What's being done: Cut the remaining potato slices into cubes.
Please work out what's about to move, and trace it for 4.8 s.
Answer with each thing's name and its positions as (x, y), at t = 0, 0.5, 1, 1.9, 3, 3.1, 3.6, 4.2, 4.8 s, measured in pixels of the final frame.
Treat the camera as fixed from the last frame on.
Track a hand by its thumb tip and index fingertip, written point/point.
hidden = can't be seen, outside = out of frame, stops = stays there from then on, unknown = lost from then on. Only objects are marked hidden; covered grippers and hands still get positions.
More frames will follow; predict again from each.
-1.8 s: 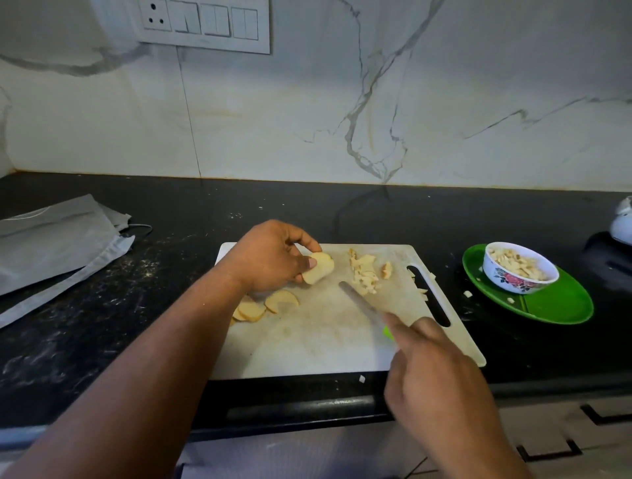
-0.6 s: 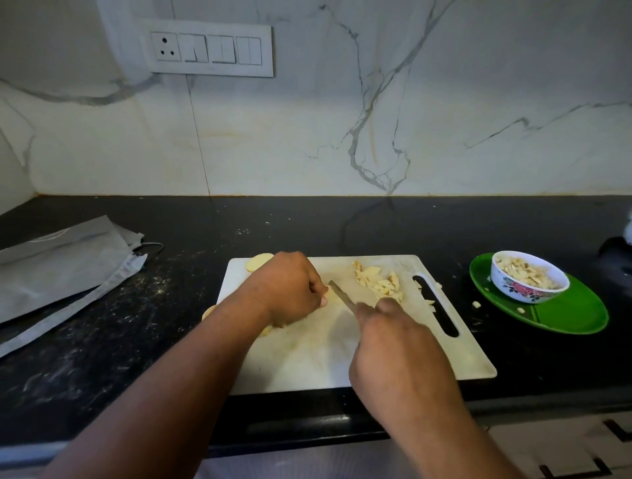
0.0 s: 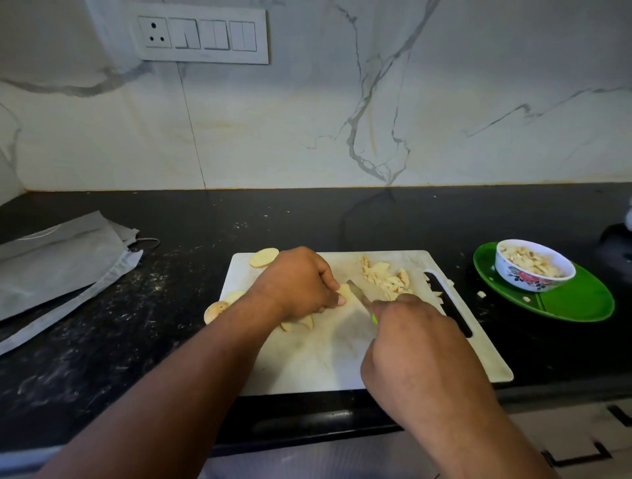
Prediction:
green-handled knife: (364, 301) (368, 300) (360, 302) (362, 335) (364, 269) (357, 272) (338, 276) (348, 277) (373, 279)
large potato slice: (345, 293) (345, 294) (346, 295) (349, 295) (351, 297) (348, 296) (329, 287) (342, 290) (350, 289)
left hand: (343, 298)/(336, 294) (338, 295)/(335, 295) (339, 291)/(331, 296) (331, 292)/(324, 268) (291, 245)/(295, 237) (290, 247)/(295, 239) (315, 292)/(320, 283) (330, 288)/(338, 277) (345, 286)/(345, 275)
right hand: (374, 325)/(361, 293) (375, 331)/(362, 288) (366, 336)/(356, 287) (366, 368)/(357, 309) (341, 297)/(379, 299) (324, 304)/(369, 299) (342, 295)/(348, 293) (348, 292)/(351, 286) (387, 295)/(374, 258)

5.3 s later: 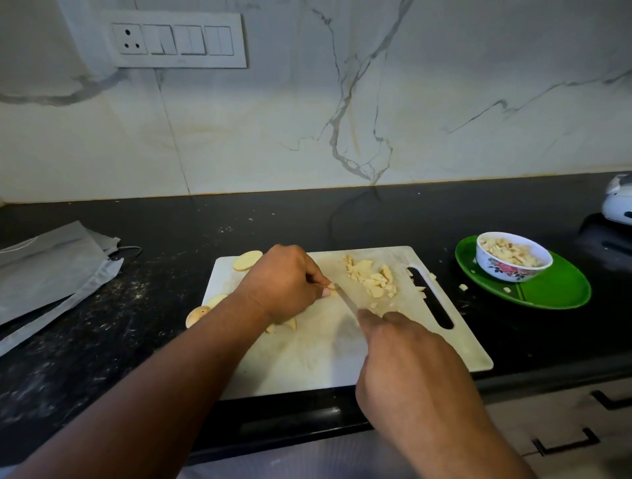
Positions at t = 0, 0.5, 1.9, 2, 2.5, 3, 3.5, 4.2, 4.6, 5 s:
green-handled knife: (351, 304) (341, 288) (365, 319) (357, 312) (370, 345) (332, 287) (335, 295) (330, 297) (343, 305) (332, 297)
large potato slice: (332, 290) (338, 286) (349, 312) (350, 308) (349, 311) (325, 282) (326, 287) (324, 293) stops
left hand: (329, 286)/(331, 279) (323, 285)/(325, 281) (342, 301)/(343, 296) (342, 299)/(344, 294) (342, 297)/(345, 293) (324, 286)/(323, 265) (325, 281)/(326, 256) (319, 282)/(318, 259) (303, 274)/(315, 240) (299, 247)/(304, 234)
right hand: (360, 345)/(349, 289) (351, 323)/(344, 277) (374, 374)/(368, 301) (360, 366)/(359, 298) (377, 396)/(373, 316) (334, 325)/(329, 283) (341, 337)/(336, 285) (336, 340)/(331, 292) (346, 348)/(341, 289) (347, 339)/(339, 290)

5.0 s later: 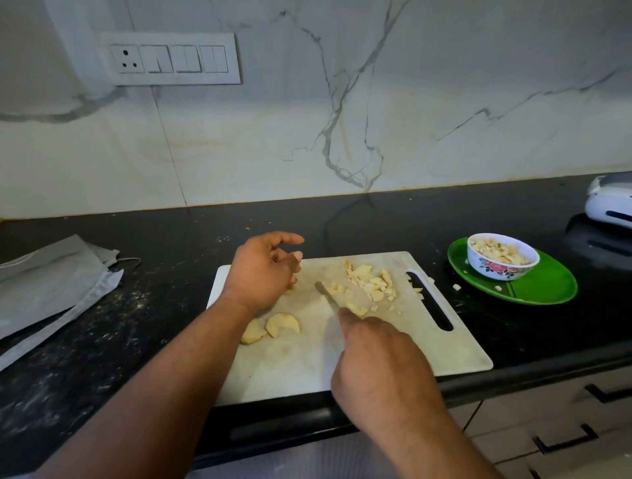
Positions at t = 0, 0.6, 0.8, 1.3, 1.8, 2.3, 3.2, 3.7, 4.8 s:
green-handled knife: (330, 299) (373, 309) (362, 307) (360, 313) (369, 309) (379, 300) (351, 301) (357, 314) (347, 322)
pale potato slice: hidden hidden hidden (272, 269) (315, 270) (339, 299) (329, 291) (327, 296) (323, 294)
left hand: (296, 253)/(300, 240) (237, 227)/(241, 222) (266, 251)/(261, 236) (275, 268)/(266, 267) (318, 263)/(326, 243) (342, 284)/(357, 278) (330, 297)/(325, 292) (322, 290)/(327, 288) (316, 288)/(314, 290)
right hand: (345, 339)/(336, 292) (390, 345)/(383, 284) (377, 343)/(367, 286) (373, 335)/(361, 288) (385, 327)/(374, 281) (392, 316)/(380, 280) (357, 314)/(346, 282) (363, 336)/(347, 295) (352, 350)/(340, 287)

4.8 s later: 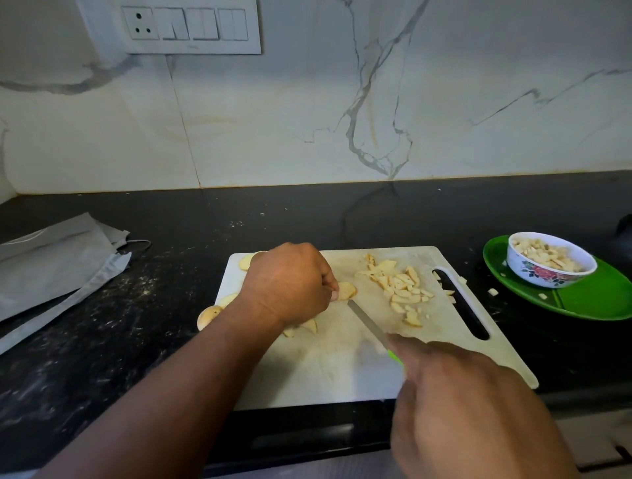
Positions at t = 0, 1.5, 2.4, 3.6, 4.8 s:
green-handled knife: (376, 332) (426, 316) (381, 315) (383, 349) (420, 339)
pale potato slice: (345, 291) (358, 304) (362, 308) (361, 306) hidden
left hand: (337, 284)/(335, 287) (348, 305)/(380, 287) (358, 302)/(365, 299) (350, 296)/(353, 302) (276, 265)/(271, 258)
right hand: (381, 365)/(369, 290) (445, 344)/(425, 300) (388, 355)/(383, 288) (401, 445)/(376, 365) (431, 358)/(416, 311)

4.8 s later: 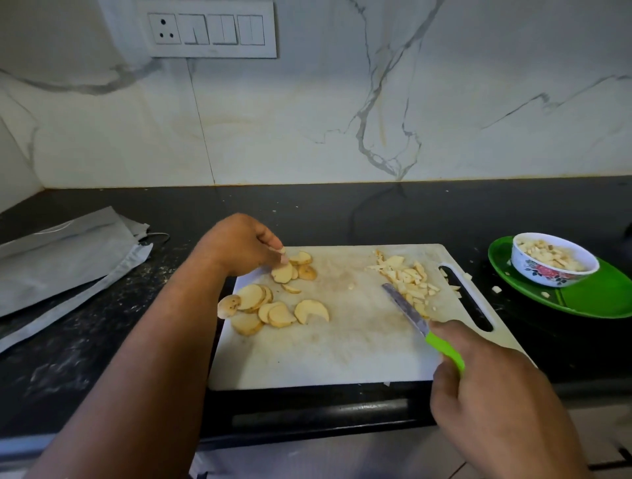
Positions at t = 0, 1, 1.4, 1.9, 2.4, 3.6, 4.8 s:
green-handled knife: (422, 327) (388, 316) (412, 307) (390, 299) (387, 301) (379, 313) (392, 339)
small round potato slice: (282, 272) (339, 265) (354, 290) (361, 292) stops
left hand: (285, 258)/(281, 252) (334, 259)/(333, 256) (352, 292)/(350, 276) (360, 288)/(362, 278) (359, 288)/(359, 282) (352, 288)/(353, 284) (353, 290)/(351, 288)
right hand: (431, 344)/(418, 300) (396, 336)/(385, 293) (422, 321)/(409, 274) (396, 312)/(384, 272) (401, 323)/(384, 279) (392, 347)/(382, 292) (396, 373)/(380, 311)

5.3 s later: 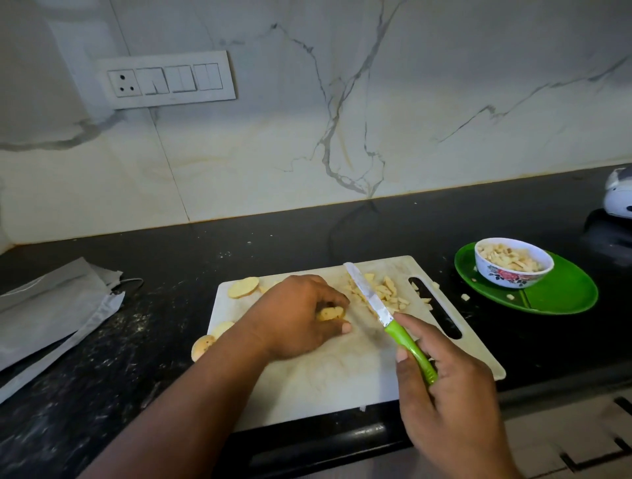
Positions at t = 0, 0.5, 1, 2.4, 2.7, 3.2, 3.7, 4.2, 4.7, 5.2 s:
green-handled knife: (386, 319) (389, 320) (394, 354) (386, 348) (362, 338) (387, 380) (351, 334) (356, 323) (355, 351) (342, 330)
small round potato slice: (331, 314) (330, 324) (331, 320) (340, 326) (342, 326) (344, 327) (344, 326) (340, 327) stops
left hand: (352, 324)/(351, 303) (324, 326)/(344, 328) (353, 327)/(333, 308) (339, 321)/(338, 312) (343, 322)/(339, 324) (344, 322)/(338, 326) (343, 325)/(337, 325) (334, 327)/(337, 323) (333, 324)/(335, 323) (329, 319)/(330, 323)
right hand: (400, 358)/(390, 314) (401, 353)/(391, 315) (402, 408)/(385, 357) (399, 420)/(380, 363) (366, 354)/(353, 293) (385, 416)/(371, 329) (363, 371)/(349, 313) (364, 354)/(350, 296) (372, 398)/(352, 330) (346, 360)/(334, 313)

